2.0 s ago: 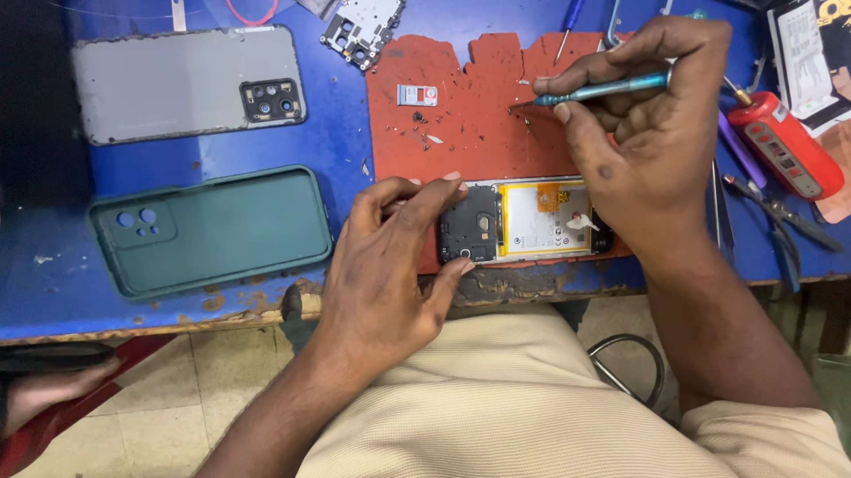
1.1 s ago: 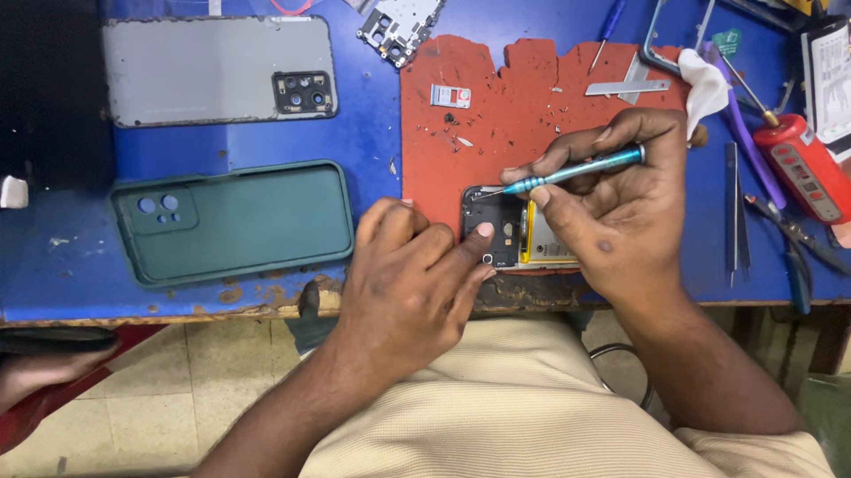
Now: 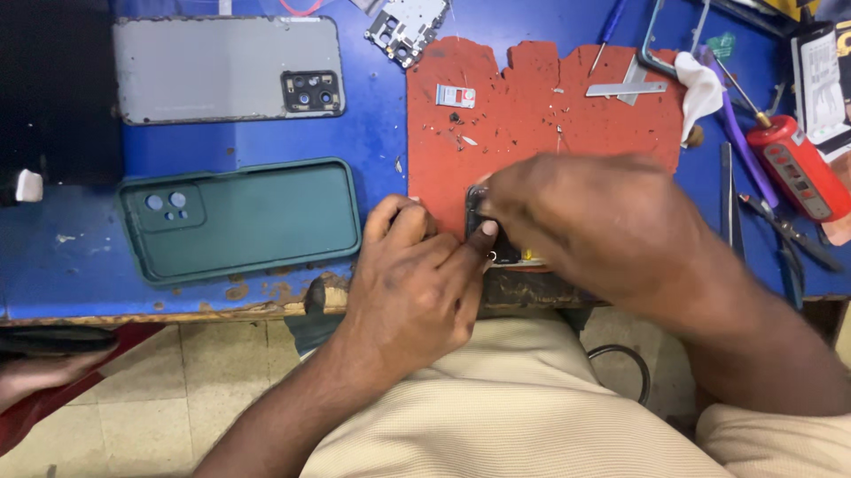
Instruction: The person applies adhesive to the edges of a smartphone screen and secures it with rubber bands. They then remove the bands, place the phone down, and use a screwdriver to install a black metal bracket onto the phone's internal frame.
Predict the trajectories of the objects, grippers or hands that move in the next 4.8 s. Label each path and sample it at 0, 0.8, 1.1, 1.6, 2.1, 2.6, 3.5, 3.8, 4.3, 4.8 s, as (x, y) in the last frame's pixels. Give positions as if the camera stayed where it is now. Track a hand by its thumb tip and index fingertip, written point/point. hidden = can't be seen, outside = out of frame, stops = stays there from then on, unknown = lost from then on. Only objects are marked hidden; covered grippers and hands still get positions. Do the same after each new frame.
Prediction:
teal precision screwdriver: (532, 200) (493, 195) (495, 202) (664, 94) (679, 173) (570, 267) (565, 263) (565, 264) (561, 270) (500, 270)
right hand: (493, 216)/(499, 191) (491, 221)/(494, 200) (504, 209)/(510, 184) (633, 111)/(708, 78) (635, 179)/(722, 162) (541, 277)/(604, 256) (537, 274)/(598, 255) (535, 271)/(596, 253) (532, 275)/(594, 264) (506, 296)/(517, 276)

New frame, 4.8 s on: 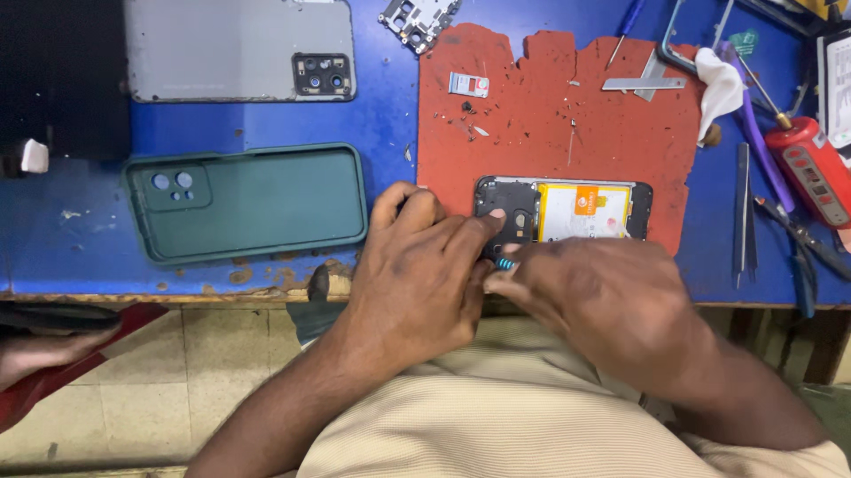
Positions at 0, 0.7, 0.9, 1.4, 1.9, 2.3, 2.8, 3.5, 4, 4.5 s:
teal precision screwdriver: (508, 264) (505, 264) (503, 265) (672, 178) (680, 101) (690, 117) (690, 119) (583, 181) (580, 190) hidden
left hand: (472, 267)/(493, 218) (472, 269)/(493, 216) (468, 272)/(492, 215) (481, 268)/(495, 216) (484, 269)/(493, 216) (484, 269)/(494, 221) (483, 269)/(493, 227) (475, 270)/(490, 244) (475, 270)/(491, 244) (470, 267)/(487, 253)
right hand: (513, 290)/(525, 271) (502, 291)/(511, 264) (504, 292)/(514, 269) (612, 201)/(668, 172) (650, 117)/(726, 89) (658, 125)/(734, 103) (650, 131)/(736, 106) (562, 200)/(621, 156) (551, 203)/(610, 166) (510, 237)/(526, 196)

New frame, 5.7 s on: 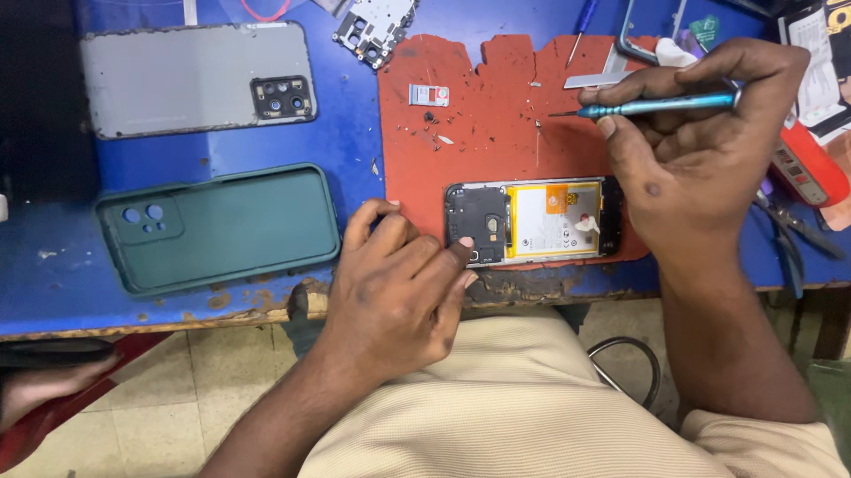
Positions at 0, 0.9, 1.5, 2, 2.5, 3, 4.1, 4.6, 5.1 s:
teal precision screwdriver: (649, 106) (608, 220) (561, 245) (557, 249) hidden hidden (698, 169) (687, 211) (683, 209)
left hand: (464, 276)/(467, 248) (454, 278)/(462, 250) (443, 281)/(453, 256) (445, 279)/(454, 257) (444, 277)/(450, 267) (444, 281)/(451, 267) (503, 225)/(507, 191) (575, 213)/(574, 199) (574, 215)/(576, 203)
right hand: (618, 116)/(688, 94) (581, 227)/(660, 209) (534, 253)/(595, 232) (522, 258)/(577, 240) (486, 287)/(495, 255) (488, 276)/(496, 244) (651, 174)/(741, 164) (646, 213)/(746, 203) (643, 212)/(735, 200)

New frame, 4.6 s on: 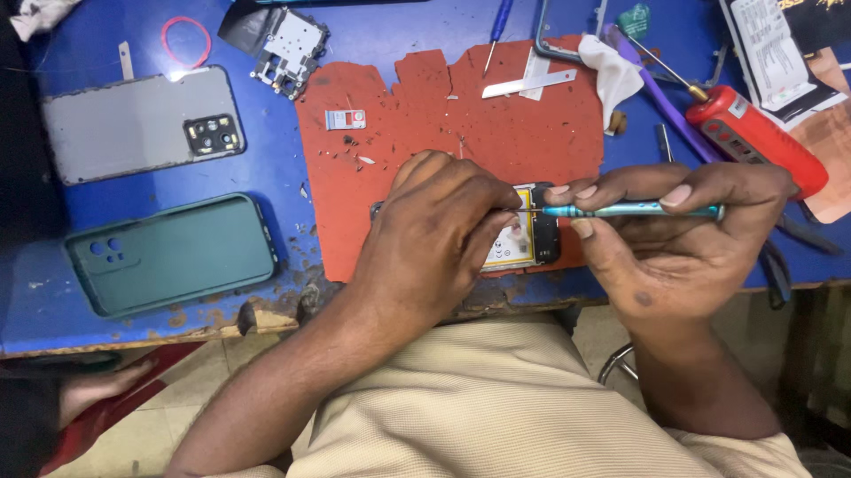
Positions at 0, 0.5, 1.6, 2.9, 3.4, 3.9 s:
teal precision screwdriver: (625, 210) (623, 208) (639, 231) (604, 211) (588, 190) (578, 191)
left hand: (511, 218)/(505, 204) (513, 219)/(511, 207) (488, 249)/(501, 235) stops
right hand: (587, 213)/(682, 199) (586, 212)/(673, 195) (606, 227)/(670, 217) (577, 212)/(625, 208) (561, 204)/(590, 176) (550, 205)/(581, 166)

